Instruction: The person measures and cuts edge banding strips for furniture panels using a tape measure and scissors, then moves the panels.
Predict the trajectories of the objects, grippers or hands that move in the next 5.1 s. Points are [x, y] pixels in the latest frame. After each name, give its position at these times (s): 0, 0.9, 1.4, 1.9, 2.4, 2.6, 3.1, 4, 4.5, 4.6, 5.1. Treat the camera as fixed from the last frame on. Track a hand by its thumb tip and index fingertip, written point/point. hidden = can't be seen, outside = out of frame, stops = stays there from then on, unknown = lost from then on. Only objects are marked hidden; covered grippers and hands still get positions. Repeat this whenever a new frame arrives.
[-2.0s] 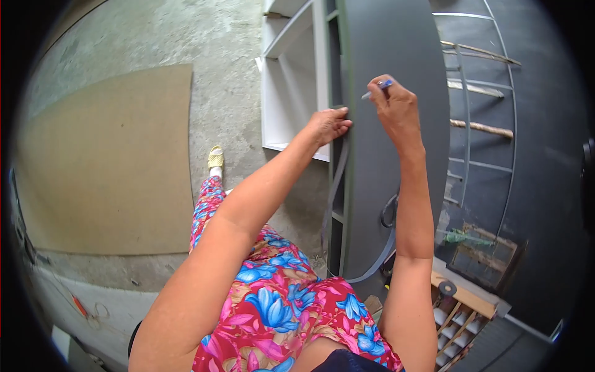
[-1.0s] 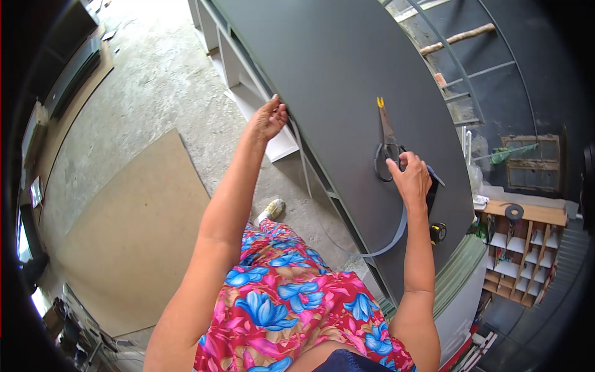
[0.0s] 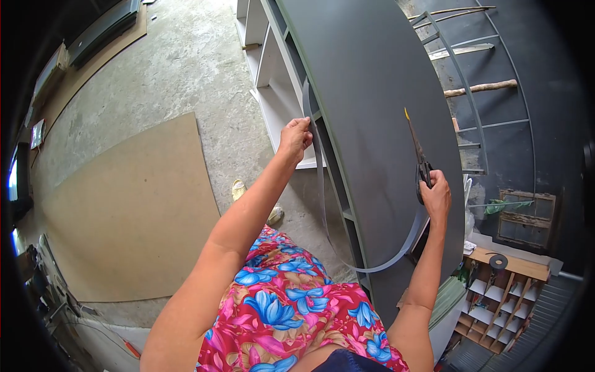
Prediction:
black-handled scissors with yellow tips: [420, 159] [396, 124] [300, 132] [354, 136] [390, 152] [395, 160] [395, 165] [417, 176] stops
long gray edge banding strip: [342, 260] [293, 212] [143, 125] [309, 83] [375, 111] [383, 122] [369, 128] [373, 151] [345, 171] [338, 178] [329, 245]
left hand: [307, 118]/[306, 122] [247, 28]/[251, 31] [201, 21]/[207, 29] [354, 70]/[346, 76] [406, 115]/[400, 118] [410, 127]/[404, 128] [408, 140]/[402, 142] [451, 103]/[444, 110] [367, 46]/[371, 50] [330, 41]/[330, 43] [293, 77]/[292, 81]
right hand: [424, 180]/[431, 178] [387, 149]/[394, 147] [309, 183]/[297, 152] [353, 166]/[347, 149] [392, 167]/[383, 165] [398, 173]/[387, 171] [401, 175]/[391, 181] [420, 191]/[431, 190] [332, 237]/[324, 230] [336, 250]/[330, 248] [348, 332]/[348, 329]

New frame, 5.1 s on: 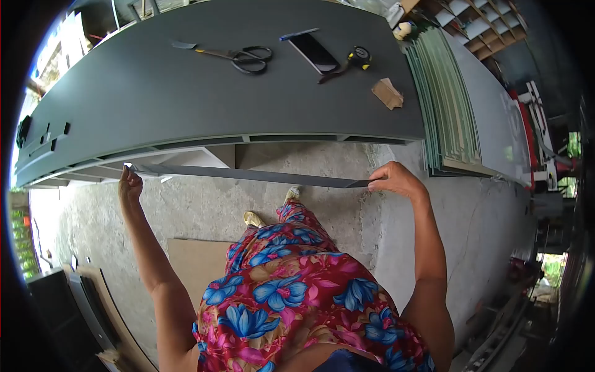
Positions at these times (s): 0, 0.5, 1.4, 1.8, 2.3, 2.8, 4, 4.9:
long gray edge banding strip: [253, 175] [306, 149] [313, 143] [310, 141] [302, 144] [274, 140] [263, 140] [261, 139]
left hand: [124, 166]/[126, 167] [135, 153]/[138, 152] [133, 173]/[135, 168] [134, 170]/[135, 165] [139, 167]/[141, 164] [144, 158]/[145, 159] [150, 144]/[152, 146] [157, 139]/[155, 144]
right hand: [373, 188]/[373, 185] [420, 159]/[426, 155] [422, 144]/[427, 142] [420, 143]/[427, 141] stops

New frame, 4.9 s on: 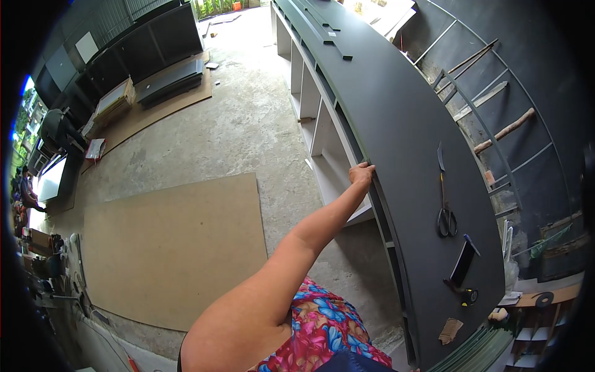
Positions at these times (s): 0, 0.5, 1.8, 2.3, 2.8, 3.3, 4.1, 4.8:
black-handled scissors with yellow tips: [444, 206] [444, 206] [444, 206] [444, 206] [444, 206] [444, 206] [444, 209] [439, 221]
long gray edge banding strip: [392, 256] [394, 262] [396, 289] [400, 230] [372, 189] [384, 170] [427, 198] [427, 198]
short gray edge banding piece: [441, 158] [441, 158] [441, 158] [441, 158] [441, 158] [441, 158] [441, 158] [444, 141]
left hand: [372, 166]/[366, 163] [371, 168]/[367, 162] [396, 142]/[401, 144] [417, 98]/[422, 102] [387, 86]/[390, 91] [382, 84]/[380, 87] [443, 157]/[451, 154] [445, 136]/[444, 138]
right hand: [417, 369]/outside [418, 371]/outside [443, 354]/[446, 353] [464, 301]/[465, 301] [444, 256]/[451, 253] [472, 208]/[475, 207] [445, 210]/[456, 210] [443, 226]/[452, 227]

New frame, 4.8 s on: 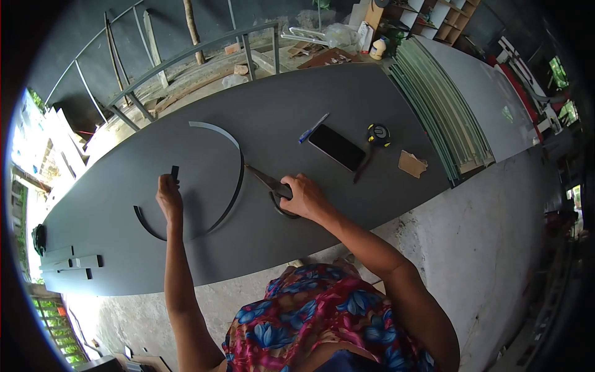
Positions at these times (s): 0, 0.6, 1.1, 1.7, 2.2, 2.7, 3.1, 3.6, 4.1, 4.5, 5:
black-handled scissors with yellow tips: [277, 188] [348, 187] [399, 219] [494, 220] [489, 207] [482, 145] [463, 102] [449, 52] [424, 20] [417, 13] [420, 4]
short gray edge banding piece: [175, 173] [269, 186] [285, 58] hidden hidden hidden hidden hidden hidden hidden hidden
left hand: [169, 177]/[171, 178] [268, 195]/[268, 187] [289, 77]/[285, 61] [450, 204]/[453, 196] [475, 197]/[474, 194] [472, 140]/[470, 137] [451, 105]/[448, 105] [432, 56]/[429, 56] [389, 25]/[387, 26] [401, 15]/[401, 16] [403, 11]/[403, 12]
right hand: [287, 198]/[288, 180] [363, 204]/[362, 179] [411, 236]/[413, 216] [498, 232]/[493, 222] [499, 213]/[488, 208] [490, 149]/[484, 146] [472, 103]/[466, 101] [454, 52]/[450, 50] [426, 17]/[424, 17] [417, 9]/[417, 10] [420, 2]/[420, 2]

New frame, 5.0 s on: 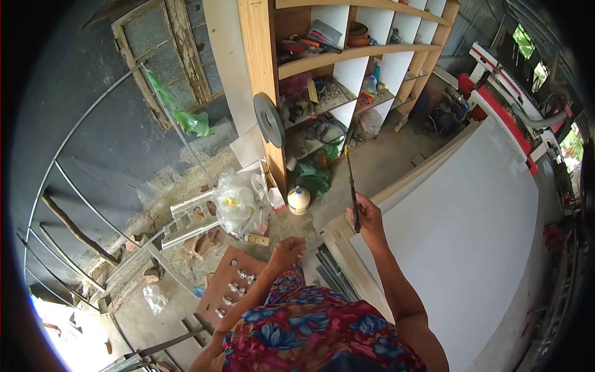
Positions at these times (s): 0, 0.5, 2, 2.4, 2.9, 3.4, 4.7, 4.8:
black-handled scissors with yellow tips: [353, 193] [315, 54] hidden hidden hidden hidden hidden hidden
left hand: [302, 247]/[303, 244] [275, 177]/[277, 176] [286, 170]/[286, 170] [303, 179]/[303, 178] [318, 216]/[316, 215] [317, 215]/[317, 223] [299, 98]/[303, 99] [295, 98]/[299, 99]
right hand: [349, 208]/[352, 195] [316, 66]/[321, 58] [302, 105]/[300, 101] [324, 197]/[324, 195] [343, 255]/[345, 251] [342, 267]/[344, 265] outside outside

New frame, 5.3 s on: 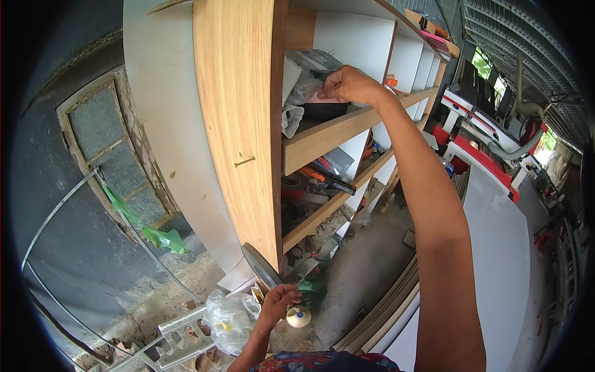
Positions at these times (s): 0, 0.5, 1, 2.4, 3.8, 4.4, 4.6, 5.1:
left hand: [293, 293]/[297, 289] [302, 297]/[306, 293] [306, 301]/[309, 298] [389, 328]/[387, 333] unknown
right hand: [322, 98]/[330, 97] [334, 85]/[330, 68] [325, 100]/[326, 67] [398, 343]/[396, 342] unknown

